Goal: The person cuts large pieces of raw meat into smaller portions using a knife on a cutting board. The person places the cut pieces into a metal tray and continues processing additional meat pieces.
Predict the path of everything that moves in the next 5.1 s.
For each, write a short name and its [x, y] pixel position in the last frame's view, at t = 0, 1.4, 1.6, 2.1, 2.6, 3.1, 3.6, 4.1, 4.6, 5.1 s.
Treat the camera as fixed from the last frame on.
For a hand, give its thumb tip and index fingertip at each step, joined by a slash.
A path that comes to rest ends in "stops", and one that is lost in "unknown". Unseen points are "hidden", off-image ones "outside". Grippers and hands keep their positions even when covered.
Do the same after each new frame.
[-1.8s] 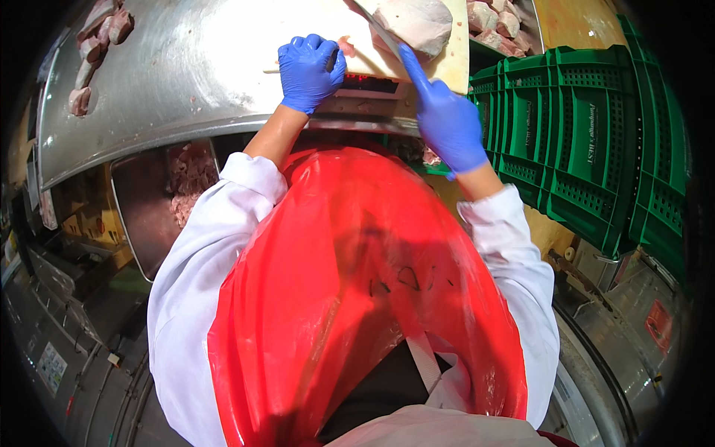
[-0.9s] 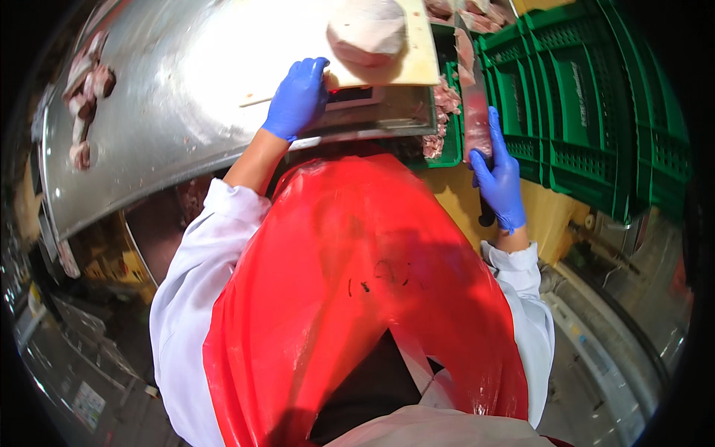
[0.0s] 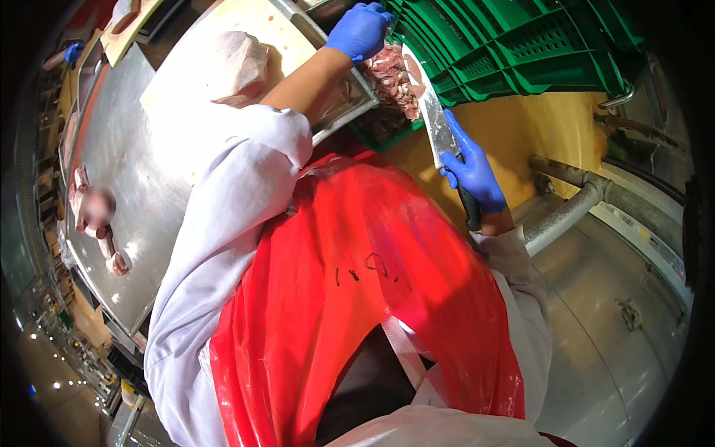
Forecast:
large black-handled knife: [440, 136] [276, 45] [276, 17] [287, 6] outside [220, 55] [254, 44] [291, 6] [277, 29] [271, 68]
round fat-capped pork piece: [232, 67] [246, 57] [237, 60] [249, 42] [232, 61] stops
left hand: [388, 27]/[395, 22] [188, 57]/[220, 37] [198, 77]/[225, 54] [190, 36]/[230, 18] [163, 86]/[203, 55] [170, 88]/[202, 61] [144, 130]/[168, 91] [163, 146]/[181, 116] [147, 115]/[165, 89] [147, 208]/[150, 179]
right hand: [443, 156]/[445, 114] [270, 64]/[274, 46] [272, 34]/[275, 23] [279, 22]/[284, 6] [272, 16]/outside [239, 75]/[221, 34] [279, 58]/[247, 32] [279, 3]/outside [276, 49]/[271, 8] [336, 44]/[281, 60]

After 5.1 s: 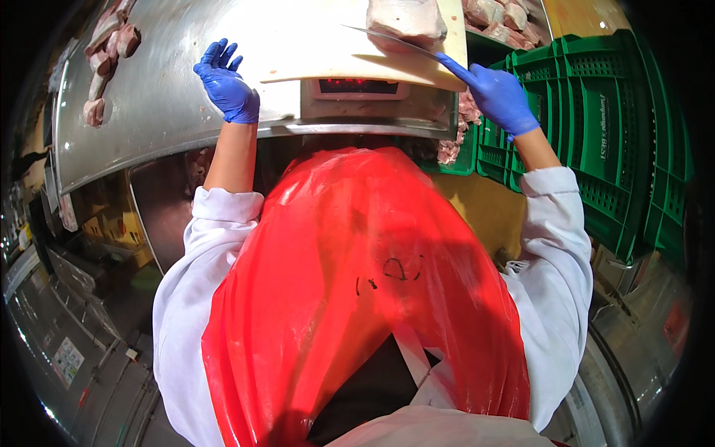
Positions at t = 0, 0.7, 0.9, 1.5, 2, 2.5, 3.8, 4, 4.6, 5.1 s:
large black-handled knife: [419, 50] [494, 78] [479, 60] [400, 51] [395, 44] [401, 61] [521, 82] [495, 78] [443, 121] [415, 91]
small pink meat trimming: hidden hidden hidden [386, 54] [366, 46] [369, 49] hidden hidden hidden hidden
left hand: [192, 68]/[216, 43] [379, 54]/[381, 35] [389, 52]/[392, 43] [377, 59]/[378, 56] [354, 58]/[352, 51] [354, 57]/[351, 53] [285, 21]/[279, 11] [264, 10]/[261, 2] outside outside
right hand: [478, 81]/[439, 55] [509, 113]/[506, 81] [487, 98]/[493, 64] [454, 92]/[415, 57] [448, 108]/[417, 60] [438, 125]/[419, 74] [509, 126]/[529, 94] [483, 97]/[514, 69] [462, 120]/[505, 115] [408, 114]/[448, 90]

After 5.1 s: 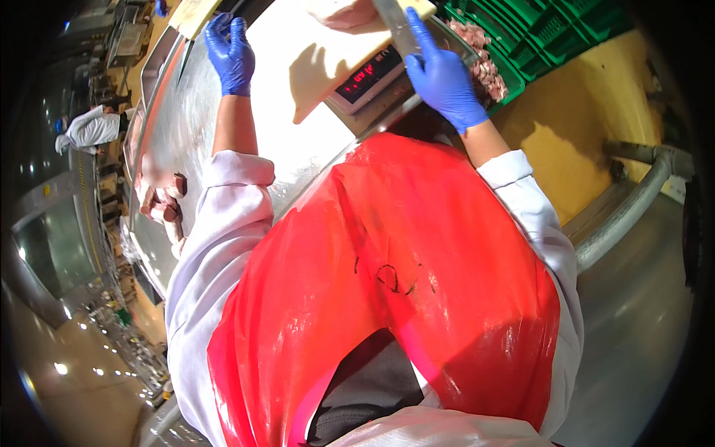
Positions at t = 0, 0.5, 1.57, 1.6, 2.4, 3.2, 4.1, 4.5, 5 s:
large black-handled knife: [400, 31] outside outside outside outside [374, 21] [341, 14] [439, 82] [382, 53]
round fat-capped pork piece: [341, 10] [341, 10] [318, 30] [318, 29] [322, 22] stops
left hand: [239, 21]/[230, 18] [263, 18]/[262, 15] [316, 38]/[296, 25] [318, 36]/[296, 25] [267, 55]/[263, 55] [258, 74]/[258, 71] [331, 41]/[327, 45] [300, 70]/[296, 72] [296, 73]/[294, 79]
right hand: [416, 53]/[417, 9] outside [404, 5]/outside [396, 7]/outside [388, 10]/outside [410, 44]/[383, 12] [372, 36]/outside [476, 89]/[438, 60] [415, 56]/[374, 31]

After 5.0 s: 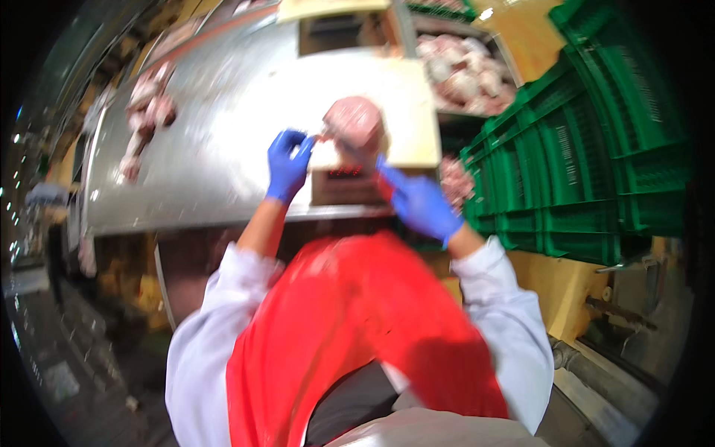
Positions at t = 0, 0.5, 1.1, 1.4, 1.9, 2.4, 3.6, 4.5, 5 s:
large black-handled knife: [374, 173] [400, 188] [460, 208] [459, 187] [398, 133] [372, 183] [360, 221] [351, 180] [402, 230]
round fat-capped pork piece: [354, 125] [375, 122] [371, 129] [373, 125] [358, 124] stops
thin meat sliver: hidden hidden hidden hidden hidden hidden hidden [349, 108] [340, 151]
left hand: [313, 137]/[308, 140] [369, 92]/[369, 88] [357, 145]/[386, 116] [372, 110]/[350, 106] [321, 96]/[334, 89] [279, 79]/[294, 72] [323, 104]/[321, 87] [341, 104]/[340, 101] [341, 142]/[348, 138]
right hand: [393, 190]/[383, 156] [411, 222]/[413, 182] [448, 237]/[469, 209] [446, 213]/[469, 183] [393, 155]/[413, 119] [374, 214]/[385, 178] [350, 255]/[374, 223] [353, 207]/[367, 166] [388, 250]/[424, 219]

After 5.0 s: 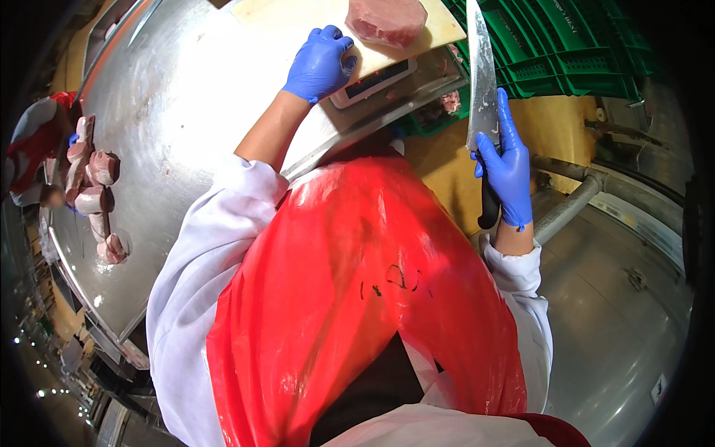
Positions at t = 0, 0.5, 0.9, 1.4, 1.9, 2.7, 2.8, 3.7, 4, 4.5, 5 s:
large black-handled knife: [484, 112] [533, 117] [552, 118] [550, 118] [538, 96] [434, 16] [414, 15] [447, 75] [488, 70] [501, 46] [432, 20]
round fat-capped pork piece: [387, 19] [387, 19] [414, 23] [309, 11] hidden hidden hidden hidden hidden hidden hidden
oblong pork loin chunk: hidden hidden hidden hidden hidden [169, 86] [169, 86] [225, 64] [214, 75] [355, 15] [355, 16]
left hand: [344, 52]/[348, 45] [414, 47]/[407, 43] [433, 18]/outside outside outside [196, 147]/[184, 151] [189, 131]/[171, 138] [239, 64]/[191, 70] [206, 93]/[207, 86] [330, 22]/outside [337, 47]/[318, 48]
right hand: [482, 138]/[499, 94] [528, 135]/[543, 107] [546, 133]/[556, 109] [548, 139]/[557, 114] [540, 119]/[545, 90] [445, 60]/[450, 17] [430, 58]/[432, 13] [448, 102]/[457, 60] [491, 103]/[499, 65] [503, 71]/[509, 39] [436, 45]/[437, 10]

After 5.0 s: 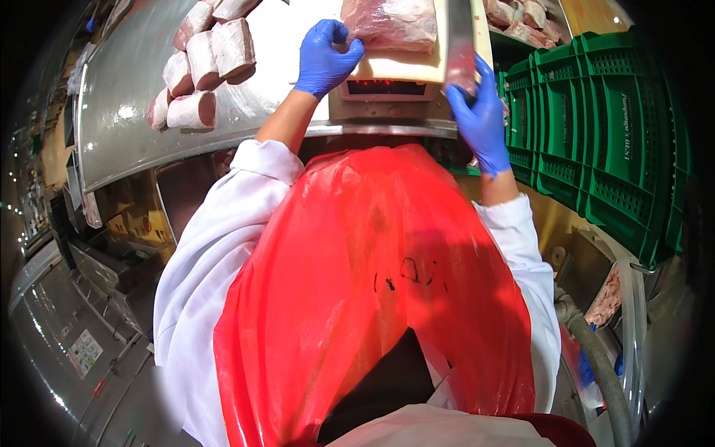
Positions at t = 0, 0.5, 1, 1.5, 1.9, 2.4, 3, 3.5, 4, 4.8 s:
large black-handled knife: [460, 58] [419, 87] [359, 19] [433, 103] [368, 20] [415, 117] [340, 59] [395, 0] [376, 56] [475, 120]
oblong pork loin chunk: [390, 21] [390, 21] [397, 18] [386, 16] [386, 16] [380, 14] [370, 11] [380, 11] [397, 20] [397, 20]
red meat strip: hidden hidden hidden [306, 39] [280, 45] [280, 45] [280, 45] [280, 45] [280, 45] hidden
pale fatty meat flap: hidden hidden hidden hidden hidden hidden [335, 23] [371, 22] [355, 23] [237, 25]
left hand: [360, 43]/[343, 37] [319, 46]/[308, 48] [359, 56]/[355, 58] [307, 43]/[302, 44] [300, 25]/[297, 23] [358, 45]/[357, 38] [306, 12]/[305, 3] [364, 7]/[365, 8] [348, 7]/[345, 10] [233, 35]/[237, 30]
right hand: [450, 83]/[473, 51] [457, 132]/[434, 89] [397, 70]/[378, 27] [469, 160]/[452, 109] [378, 64]/[378, 20] [392, 155]/[429, 109] [338, 88]/[361, 42] outside [392, 112]/[387, 56] [454, 148]/[491, 115]

